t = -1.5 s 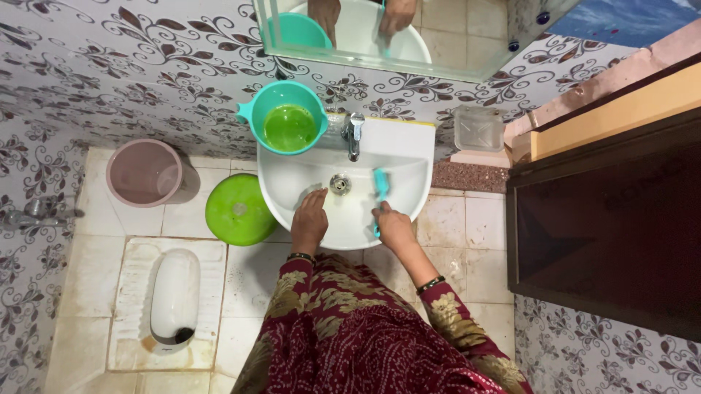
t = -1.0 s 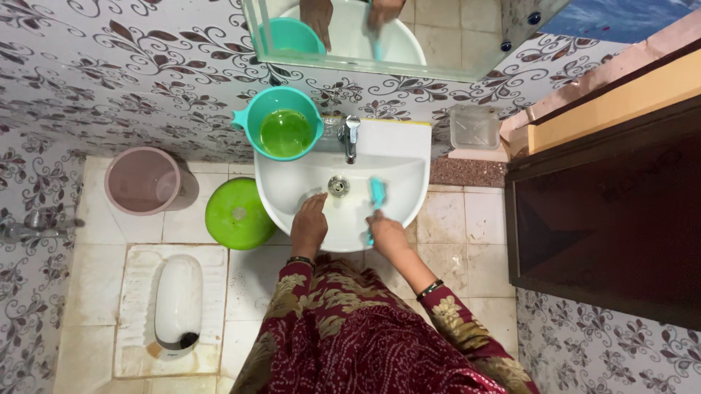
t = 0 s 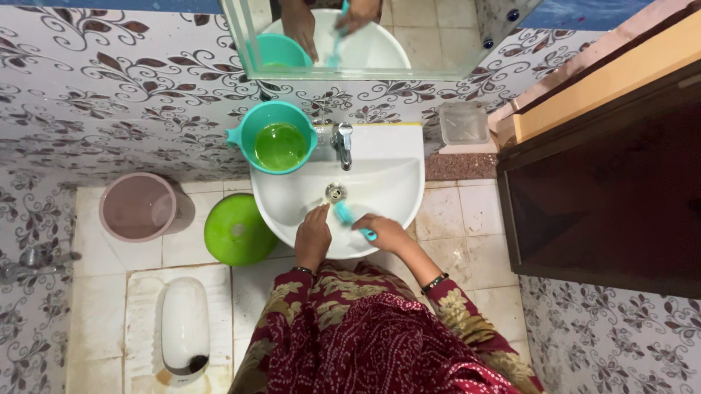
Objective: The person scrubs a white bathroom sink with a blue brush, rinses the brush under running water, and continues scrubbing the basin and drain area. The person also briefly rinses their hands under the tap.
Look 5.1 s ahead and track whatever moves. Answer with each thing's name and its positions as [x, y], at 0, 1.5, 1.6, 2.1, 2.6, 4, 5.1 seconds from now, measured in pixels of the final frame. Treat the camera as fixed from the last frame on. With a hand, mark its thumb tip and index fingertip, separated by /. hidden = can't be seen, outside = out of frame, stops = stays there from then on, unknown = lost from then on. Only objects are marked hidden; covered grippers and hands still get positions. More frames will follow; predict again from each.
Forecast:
turquoise scrub brush: [355, 222] [354, 224] [382, 200] [364, 219] [346, 235] [388, 204] [383, 203]
left hand: [324, 223]/[327, 206] [322, 222]/[326, 204] [321, 221]/[326, 204] [319, 222]/[320, 198] stops
right hand: [365, 235]/[355, 228] [366, 236]/[354, 228] [381, 231]/[371, 218] [371, 239]/[360, 228] [362, 245]/[348, 238] [382, 232]/[376, 222] [385, 232]/[376, 222]

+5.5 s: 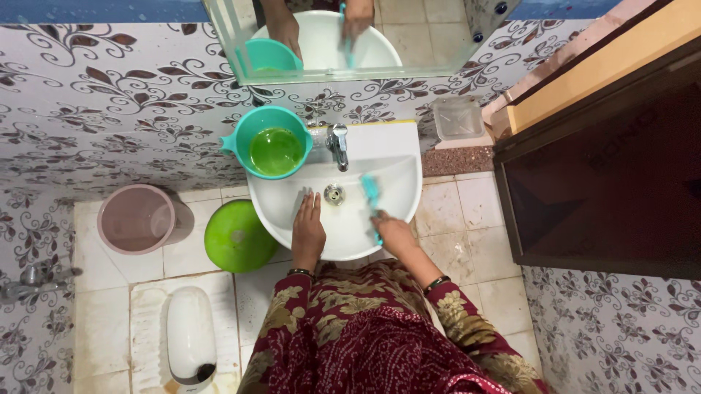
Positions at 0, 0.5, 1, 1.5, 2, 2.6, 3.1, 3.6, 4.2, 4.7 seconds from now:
turquoise scrub brush: [375, 209] [378, 201] [353, 227] [343, 238] [362, 214] [351, 237] [363, 221] [379, 208] [323, 227] [343, 241]
right hand: [376, 234]/[366, 224] [377, 229]/[370, 220] [364, 244]/[350, 232] [355, 248]/[343, 239] [366, 239]/[359, 227] [364, 246]/[354, 241] [370, 235]/[360, 231] [377, 236]/[370, 225] [345, 242]/[326, 233] [353, 248]/[340, 243]

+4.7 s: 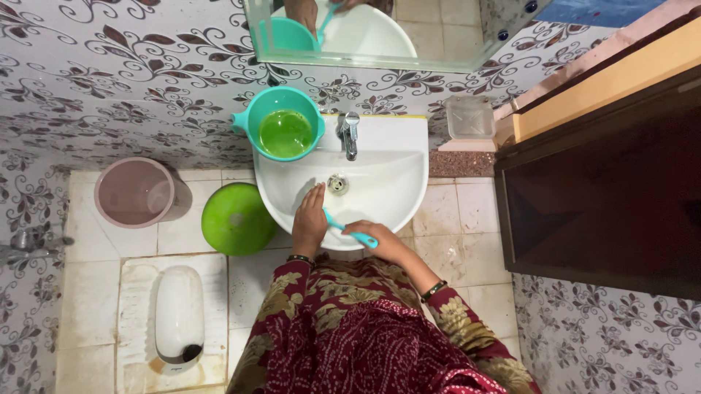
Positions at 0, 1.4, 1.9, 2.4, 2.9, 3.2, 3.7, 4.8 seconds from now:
turquoise scrub brush: [347, 230] [358, 224] [350, 226] [379, 203] [362, 209] [377, 193] [347, 224] [391, 190]
right hand: [357, 238]/[344, 232] [360, 240]/[356, 232] [359, 232]/[346, 230] [379, 222]/[375, 215] [370, 223]/[358, 218] [384, 206]/[372, 200] [359, 237]/[342, 228] [381, 221]/[377, 212]

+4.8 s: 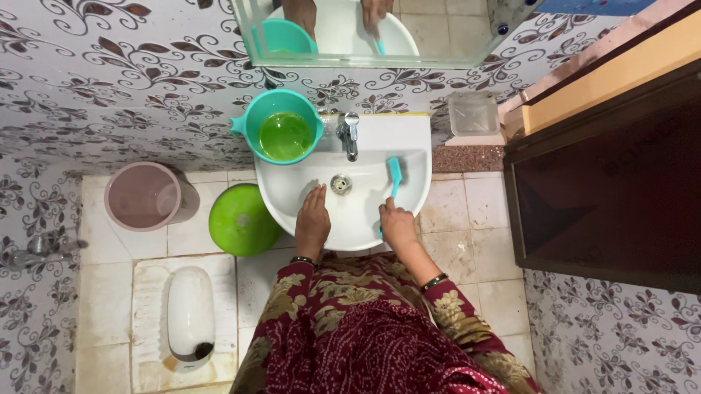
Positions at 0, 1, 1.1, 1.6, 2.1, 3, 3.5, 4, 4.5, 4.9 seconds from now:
turquoise scrub brush: [393, 193] [386, 202] [390, 208] [379, 219] [394, 197] [356, 225] [328, 216] [341, 231] [376, 208] [384, 205]
right hand: [384, 223]/[380, 214] [382, 232]/[380, 221] [379, 230]/[378, 226] [373, 235]/[373, 232] [379, 222]/[378, 218] [366, 242]/[356, 235] [350, 231]/[331, 222] [358, 241]/[342, 234] [378, 231]/[369, 226] [381, 230]/[373, 223]

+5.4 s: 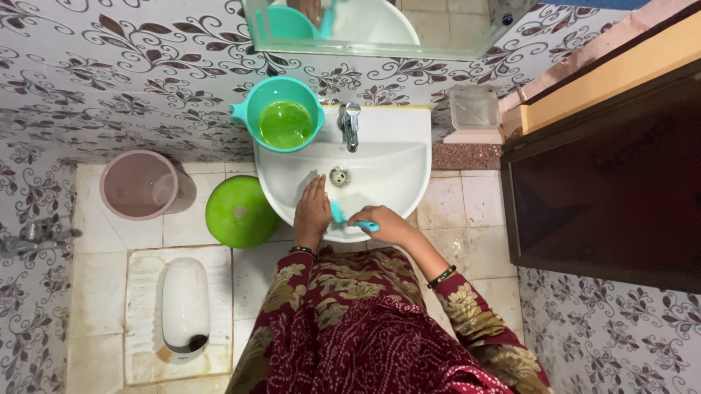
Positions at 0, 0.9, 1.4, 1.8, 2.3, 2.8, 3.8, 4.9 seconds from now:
turquoise scrub brush: [352, 221] [382, 197] [352, 221] [344, 224] [365, 205] [362, 185] [357, 218] [372, 207]
right hand: [370, 227]/[355, 221] [378, 217]/[373, 213] [367, 231]/[355, 225] [358, 228]/[348, 226] [373, 216]/[364, 208] [377, 200]/[363, 190] [370, 230]/[355, 222] [378, 223]/[374, 216]

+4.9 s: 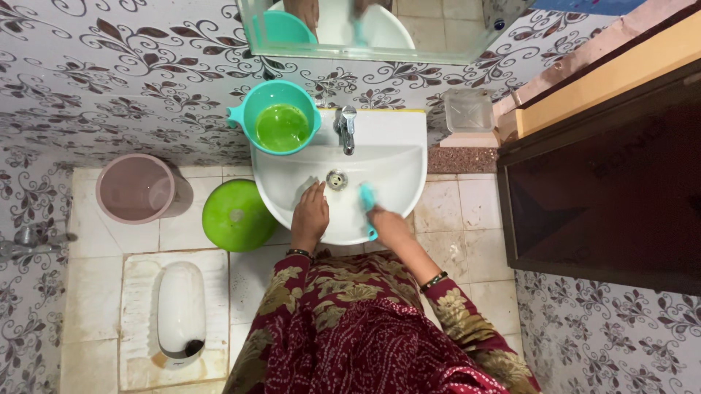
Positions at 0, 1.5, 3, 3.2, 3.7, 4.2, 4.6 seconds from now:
turquoise scrub brush: [369, 211] [379, 206] [350, 222] [384, 192] [362, 220] [357, 218] [356, 218]
left hand: [324, 198]/[323, 183] [323, 201]/[322, 185] [324, 200]/[320, 183] [324, 201]/[321, 183] [330, 200]/[326, 182] [338, 204]/[335, 188] [338, 207]/[336, 189]
right hand: [375, 227]/[371, 220] [383, 224]/[378, 213] [362, 231]/[348, 224] [388, 218]/[382, 204] [376, 232]/[358, 221] [360, 222]/[354, 217] [358, 220]/[351, 217]

